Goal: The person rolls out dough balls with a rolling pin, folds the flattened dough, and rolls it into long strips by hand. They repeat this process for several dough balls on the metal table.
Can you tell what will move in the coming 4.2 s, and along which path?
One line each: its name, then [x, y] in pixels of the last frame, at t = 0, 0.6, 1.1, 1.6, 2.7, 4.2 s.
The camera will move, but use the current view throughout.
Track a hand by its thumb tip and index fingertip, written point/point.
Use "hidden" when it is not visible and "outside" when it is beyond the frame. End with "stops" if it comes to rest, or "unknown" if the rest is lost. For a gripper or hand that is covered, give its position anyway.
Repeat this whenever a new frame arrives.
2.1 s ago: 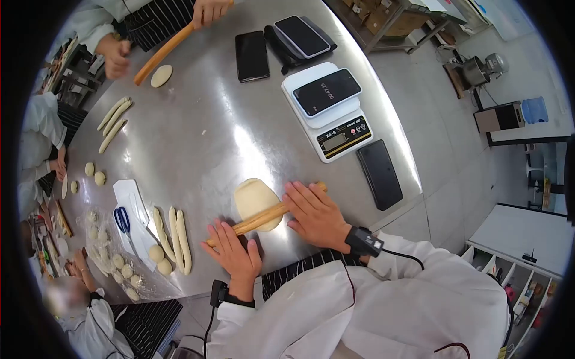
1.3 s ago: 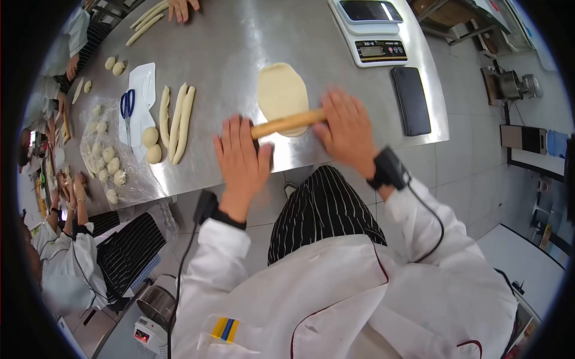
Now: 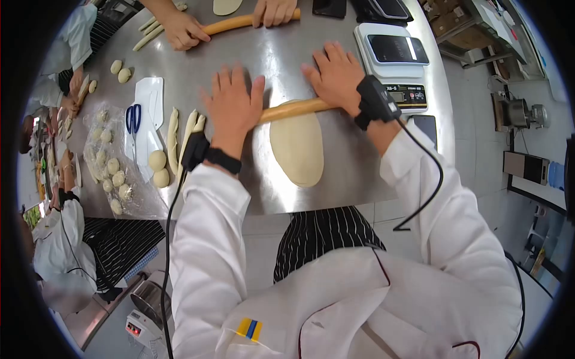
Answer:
wooden rolling pin: [289, 109] [284, 106] [301, 130] [329, 107] [347, 71] [279, 107]
piece of dough: [297, 144] [294, 143] [296, 142] [303, 148] [265, 101] [277, 129]
left hand: [257, 92]/[239, 76] [261, 91]/[236, 73] [276, 127]/[254, 101] [248, 142]/[235, 113] [221, 132]/[229, 123] [248, 79]/[235, 56]
right hand: [309, 80]/[321, 59] [303, 86]/[313, 62] [320, 121]/[331, 95] [355, 166]/[364, 156] [314, 125]/[299, 118] [309, 104]/[320, 82]

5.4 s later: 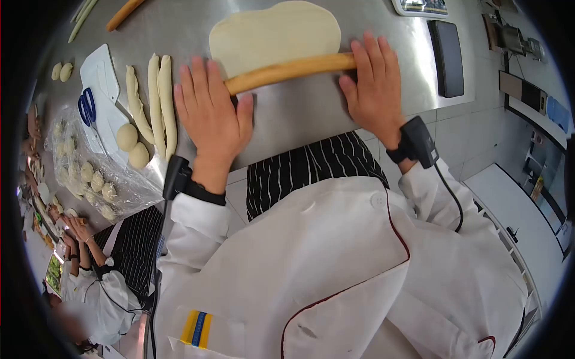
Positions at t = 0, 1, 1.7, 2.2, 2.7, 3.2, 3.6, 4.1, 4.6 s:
wooden rolling pin: [287, 69] outside [277, 29] [272, 15] [300, 63] [275, 2] [280, 19] outside [274, 23]
left hand: [245, 94]/[214, 61] [305, 146]/[287, 87] [212, 60]/[202, 27] outside [265, 108]/[221, 78] outside [228, 23]/[202, 2] [212, 33]/[200, 12] [222, 35]/[192, 17]
right hand: [343, 80]/[355, 49] [315, 130]/[297, 87] [335, 35]/[338, 1] outside [342, 87]/[352, 50] outside [322, 4]/outside [330, 2]/outside [328, 10]/outside

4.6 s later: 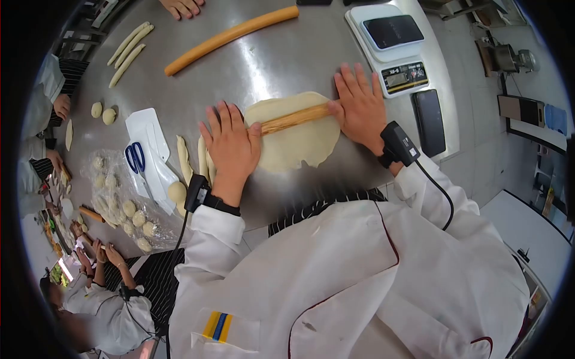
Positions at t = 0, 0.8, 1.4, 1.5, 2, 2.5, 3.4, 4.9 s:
wooden rolling pin: [293, 118] [283, 70] [276, 62] [276, 62] [276, 62] [276, 62] [276, 62] [293, 59]
piece of dough: [292, 130] [293, 130] [293, 133] [296, 135] [300, 141] [303, 153] [295, 203] [230, 187]
left hand: [255, 125]/[231, 105] [245, 104]/[230, 91] [292, 132]/[279, 94] [289, 151]/[280, 111] [293, 157]/[288, 117] [307, 167]/[295, 128] [275, 214]/[274, 206] [336, 150]/[308, 112]
right hand: [331, 105]/[339, 78] [324, 78]/[320, 65] [301, 107]/[287, 86] [311, 130]/[295, 111] [311, 136]/[298, 112] [310, 147]/[304, 120] [324, 191]/[314, 191] [318, 84]/[325, 86]

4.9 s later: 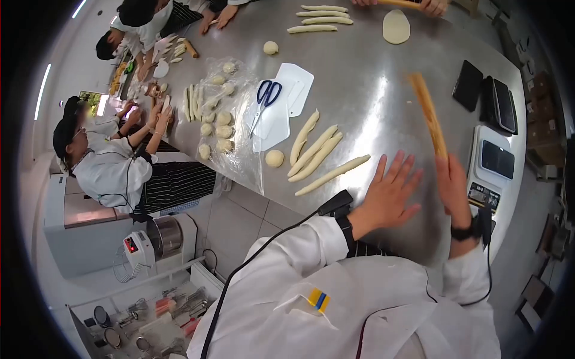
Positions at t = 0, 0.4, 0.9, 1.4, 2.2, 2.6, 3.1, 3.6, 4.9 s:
wooden rolling pin: [435, 130] [460, 186] [452, 188] [435, 193] [417, 205] [415, 171] [414, 206] [406, 219] [412, 190]
piece of dough: [281, 141] [281, 141] hidden hidden [396, 193] [393, 185] [394, 180] [402, 180] [391, 188]
left hand: [415, 209]/[419, 170] [374, 162]/[373, 144] [414, 201]/[424, 171] [405, 204]/[416, 185] [395, 201]/[396, 168] [402, 137]/[399, 117] [376, 207]/[373, 181] [368, 221]/[369, 196] [385, 168]/[385, 150]
right hand: [437, 157]/[439, 163] [454, 214]/[448, 216] [442, 217]/[443, 217] [439, 220]/[448, 212] [410, 209]/[422, 192] [423, 150]/[432, 132] [412, 213]/[427, 192] [404, 237]/[423, 222] [434, 180]/[439, 172]

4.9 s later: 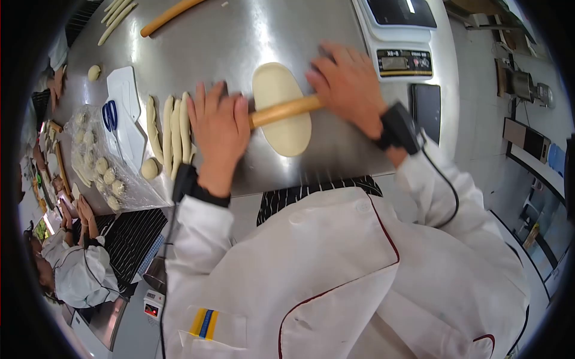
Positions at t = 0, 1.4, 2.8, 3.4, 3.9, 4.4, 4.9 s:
wooden rolling pin: [287, 109] [363, 70] [283, 150] [285, 148] [272, 105] [279, 102] [281, 130]
piece of dough: [282, 109] [292, 130] [279, 132] [277, 132] [277, 128] [278, 124] [275, 122]
left hand: [242, 104]/[232, 84] [280, 104]/[286, 93] [245, 149]/[225, 121] [244, 151]/[227, 124] [224, 81]/[209, 58] [238, 89]/[218, 63] [244, 146]/[220, 118]
right hand: [312, 78]/[317, 63] [310, 135]/[320, 108] [320, 146]/[319, 122] [322, 141]/[331, 113] [313, 61]/[324, 37] [312, 67]/[320, 39] [325, 123]/[338, 94]

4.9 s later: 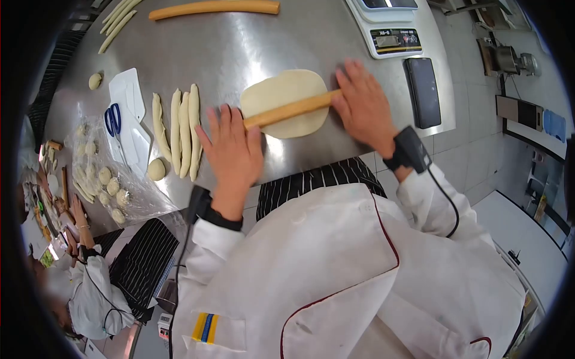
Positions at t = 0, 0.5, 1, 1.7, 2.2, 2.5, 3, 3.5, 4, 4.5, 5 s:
wooden rolling pin: [292, 109] [302, 137] [292, 106] [272, 42] [273, 49] [273, 49] [273, 49] [273, 49] [273, 49] [277, 41] [295, 116]
piece of dough: [285, 103] [286, 106] [288, 106] [287, 107] [292, 112] [298, 123] [288, 106] [288, 107] [294, 114] [287, 102] [288, 104]
left hand: [256, 130]/[230, 104] [275, 155]/[246, 129] [247, 95]/[221, 73] [225, 72]/[220, 54] [266, 94]/[258, 90] [272, 117]/[272, 110] [273, 142]/[275, 133] [295, 165]/[284, 137] [279, 95]/[275, 89] [242, 48]/[234, 34] [260, 141]/[246, 116]
right hand: [333, 99]/[341, 72] [342, 133]/[351, 105] [321, 73]/[331, 48] [318, 51]/[316, 34] [295, 87]/[293, 74] [313, 103]/[303, 96] [318, 132]/[308, 126] [310, 161]/[303, 135] [295, 92]/[293, 83] [303, 34]/[311, 14] [333, 118]/[338, 90]

